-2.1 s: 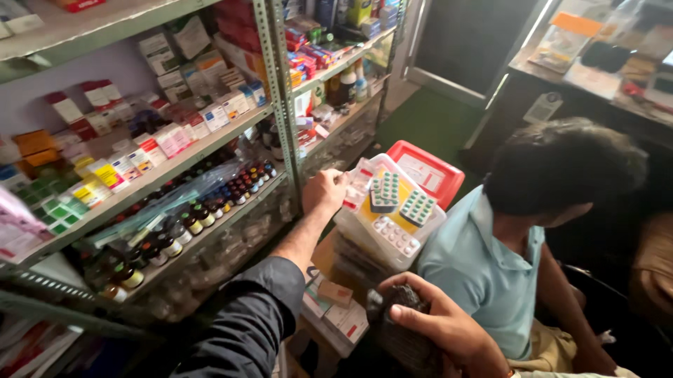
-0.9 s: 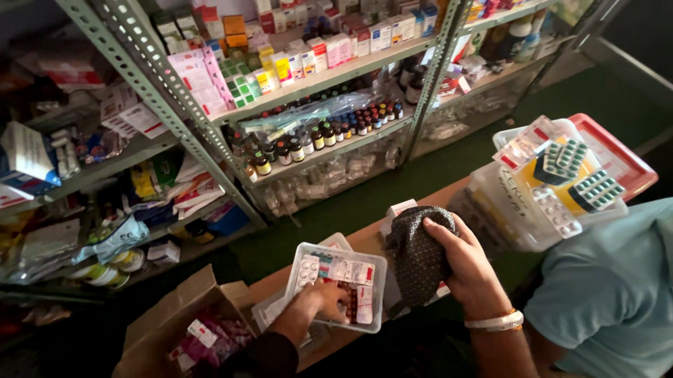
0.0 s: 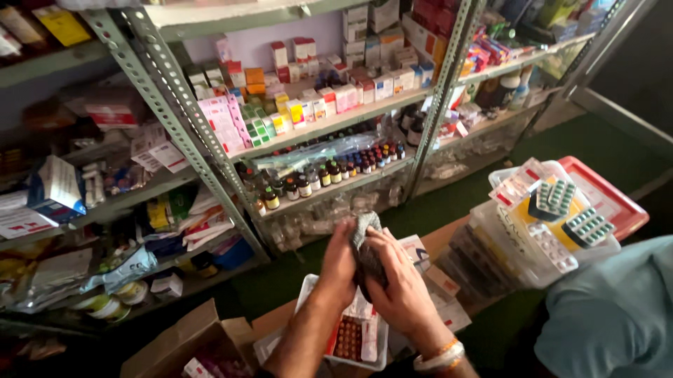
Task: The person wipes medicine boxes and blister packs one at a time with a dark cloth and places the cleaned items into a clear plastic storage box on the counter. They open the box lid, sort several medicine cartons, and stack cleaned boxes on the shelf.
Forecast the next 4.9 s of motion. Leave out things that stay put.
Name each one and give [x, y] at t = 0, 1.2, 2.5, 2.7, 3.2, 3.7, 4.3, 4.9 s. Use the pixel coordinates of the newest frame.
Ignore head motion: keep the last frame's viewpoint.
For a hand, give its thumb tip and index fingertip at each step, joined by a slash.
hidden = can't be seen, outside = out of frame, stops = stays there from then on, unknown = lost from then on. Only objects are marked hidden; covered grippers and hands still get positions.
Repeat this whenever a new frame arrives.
dark patterned cloth: [368, 250] [424, 275] [419, 291] [423, 293] [424, 292] [437, 276] [434, 287] [422, 283]
bundle of white blister packs with purple stripe: hidden [405, 225] [396, 214] [400, 214] [402, 215] [396, 212] [381, 224] [382, 222]
left hand: [350, 224]/[361, 221] [395, 226]/[398, 204] [408, 184]/[384, 164] [415, 183]/[390, 162] [420, 185]/[388, 161] [408, 178]/[370, 162] [340, 175]/[387, 170] [341, 172]/[397, 169]
right hand: [372, 282]/[367, 243] [436, 244]/[415, 234] [423, 262]/[420, 243] [426, 262]/[426, 244] [427, 263]/[429, 245] [418, 262]/[430, 245] [415, 269]/[420, 259] [395, 269]/[411, 248]

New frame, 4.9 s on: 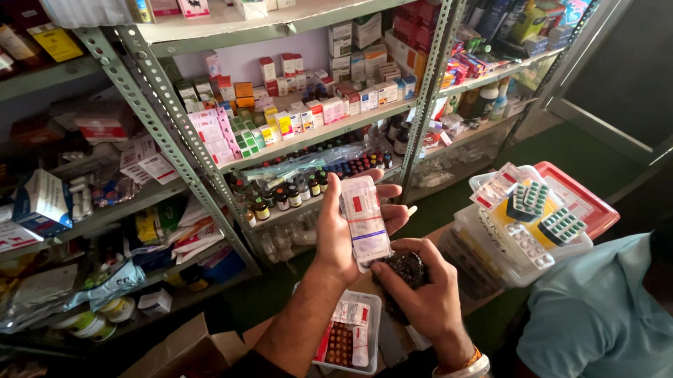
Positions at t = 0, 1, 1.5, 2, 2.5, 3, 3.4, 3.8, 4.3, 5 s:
dark patterned cloth: [404, 279] [408, 278] [413, 281] [438, 291] [476, 303] [540, 342] [537, 341] [533, 339] [445, 320] [419, 257]
bundle of white blister packs with purple stripe: [365, 223] [372, 224] [381, 229] [429, 233] [462, 239] [485, 256] [482, 255] [459, 248] [429, 244] [349, 252]
blister pack of white oval tablets: [528, 246] [528, 246] [528, 246] [528, 246] [528, 246] [528, 246] [526, 244] [534, 248] [419, 256] hidden
left hand: [325, 177]/[377, 173] [335, 178]/[383, 178] [344, 179]/[389, 184] [389, 195]/[426, 193] [444, 227]/[453, 222] [462, 246]/[461, 245] [464, 258]/[454, 236] [442, 252]/[424, 226] [421, 245]/[426, 238] [358, 244]/[356, 231]
right hand: [378, 268]/[393, 247] [383, 265]/[399, 251] [387, 268]/[402, 255] [411, 278]/[428, 261] [461, 280]/[468, 274] [529, 299]/[535, 280] [530, 283]/[536, 258] [556, 268]/[562, 262] [442, 280]/[442, 277] [447, 245]/[440, 228]

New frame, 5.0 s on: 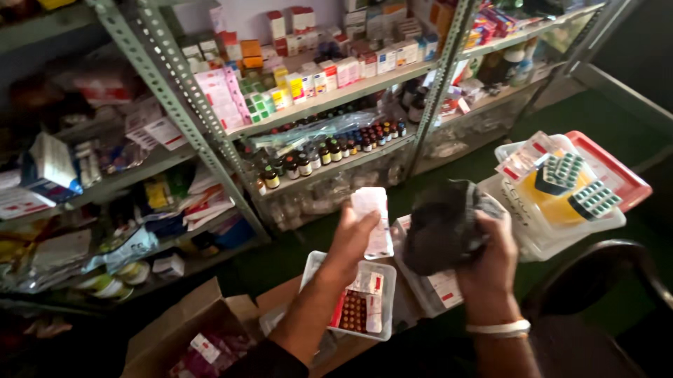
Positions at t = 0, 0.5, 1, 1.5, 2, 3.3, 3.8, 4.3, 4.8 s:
dark patterned cloth: [444, 228] [419, 226] [440, 227] [548, 309] [572, 308] [444, 266] [415, 270] [401, 278] [388, 269]
bundle of white blister packs with purple stripe: [372, 222] [378, 227] [406, 230] [513, 222] [544, 213] [550, 213] stops
silver blister pack of round white tablets: [327, 285] [327, 285] [327, 285] [327, 285] [327, 285] [327, 285] [334, 279] [342, 272] [350, 266]
left hand: [377, 213]/[374, 200] [374, 209]/[382, 201] [402, 211]/[411, 208] [493, 202]/[496, 205] [520, 198]/[510, 205] [348, 249]/[343, 245] [330, 289]/[321, 283] [321, 283]/[320, 282] [350, 269]/[353, 256]
right hand: [476, 216]/[468, 198] [421, 218]/[439, 195] [441, 223]/[459, 202] [554, 275]/[543, 265] [583, 275]/[554, 272] [463, 245]/[451, 231] [431, 248]/[423, 237] [414, 259]/[405, 246] [407, 245]/[400, 233]

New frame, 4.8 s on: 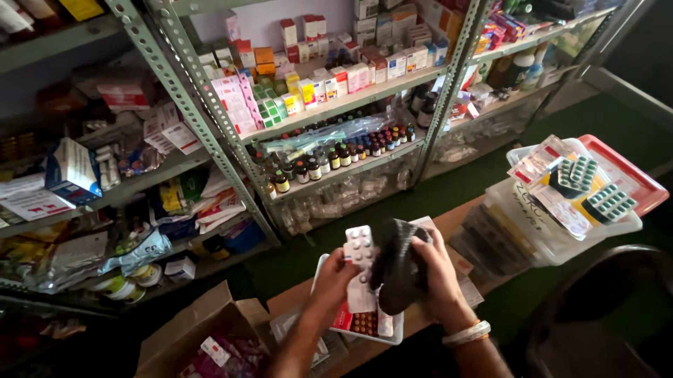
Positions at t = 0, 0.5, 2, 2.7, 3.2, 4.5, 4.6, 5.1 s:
dark patterned cloth: [399, 266] [448, 258] [484, 269] [495, 269] [495, 275] [565, 289] [568, 293] [563, 305]
white blister pack with red and blue stripe: [357, 281] [383, 275] [395, 253] [405, 236] [418, 201] [489, 242] [489, 238] [506, 222]
silver blister pack of round white tablets: [361, 262] [427, 240] [458, 248] [479, 230] [448, 214] [533, 251] [534, 247] [528, 261]
left hand: [360, 267]/[363, 254] [377, 245]/[395, 253] [478, 234]/[419, 269] [460, 218]/[446, 238] [437, 218]/[439, 207] [522, 255]/[525, 240] [523, 249]/[524, 233] [521, 248]/[524, 230]
right hand: [417, 241]/[410, 230] [452, 238]/[455, 223] [491, 250]/[501, 229] [492, 257]/[502, 246] [492, 267]/[497, 242] [580, 265]/[594, 256] [585, 269]/[607, 259] [571, 267]/[559, 261]

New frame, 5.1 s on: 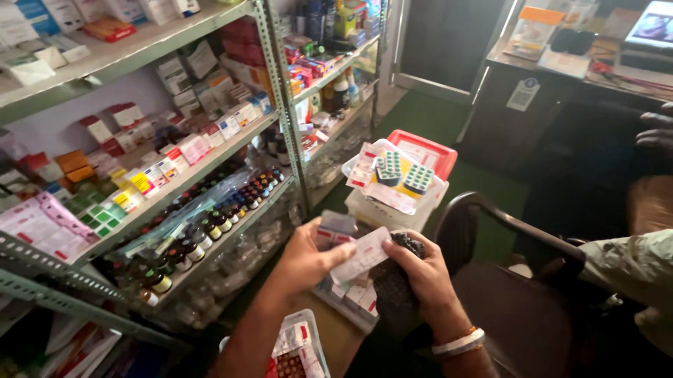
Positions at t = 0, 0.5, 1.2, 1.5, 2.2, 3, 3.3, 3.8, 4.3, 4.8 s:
dark patterned cloth: [395, 277] [375, 301] [373, 303] [373, 306] [372, 307] [408, 285] [405, 267] [393, 258] [292, 325] [303, 336]
white blister pack with red and blue stripe: [335, 231] [295, 202] [300, 205] [303, 207] [307, 234] [356, 208] [358, 164] stops
silver blister pack of round white tablets: [361, 255] [327, 235] [326, 233] [327, 235] [313, 241] [358, 210] [358, 164] stops
left hand: [353, 247]/[351, 231] [331, 205]/[318, 190] [331, 202]/[330, 198] [330, 203]/[331, 199] [319, 220]/[318, 205] [354, 210]/[345, 202] [355, 163]/[346, 156] [343, 169]/[340, 169] [265, 325]/[268, 316] [240, 374]/[234, 370]
right hand: [387, 245]/[381, 244] [361, 267]/[355, 258] [358, 267]/[352, 258] [359, 268]/[354, 259] [348, 277]/[344, 274] [388, 253]/[389, 262] [393, 263]/[391, 265] [400, 245]/[380, 219] [285, 308]/[286, 275] [313, 313]/[321, 305]

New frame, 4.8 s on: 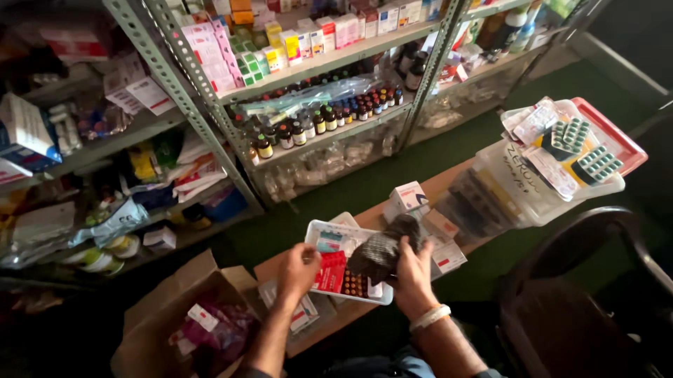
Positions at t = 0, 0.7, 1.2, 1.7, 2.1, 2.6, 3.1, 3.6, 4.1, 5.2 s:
dark patterned cloth: [385, 252] [397, 262] [353, 236] [353, 269] [370, 264] [374, 274] [429, 278] [507, 257] [499, 244] [407, 256]
red blister pack: [331, 265] [340, 264] [337, 216] [334, 222] [330, 234] [351, 245] [436, 159] [535, 117] stops
red blister pack: [328, 280] [328, 280] [328, 280] [328, 280] [328, 280] [328, 280] hidden hidden hidden [342, 268]
left hand: [319, 252]/[314, 246] [343, 260]/[336, 252] [335, 232]/[343, 229] [324, 226]/[318, 221] [328, 235]/[325, 219] [350, 245]/[350, 239] [420, 173]/[418, 164] [525, 131]/[532, 125] [512, 138]/[518, 131] [345, 286]/[324, 246]
right hand: [404, 238]/[411, 235] [415, 252]/[423, 244] [361, 260]/[360, 232] [347, 246]/[346, 239] [377, 233]/[372, 233] [368, 244]/[368, 238] [445, 240]/[433, 240] [520, 238]/[507, 235] [527, 220]/[501, 212] [419, 249]/[415, 232]

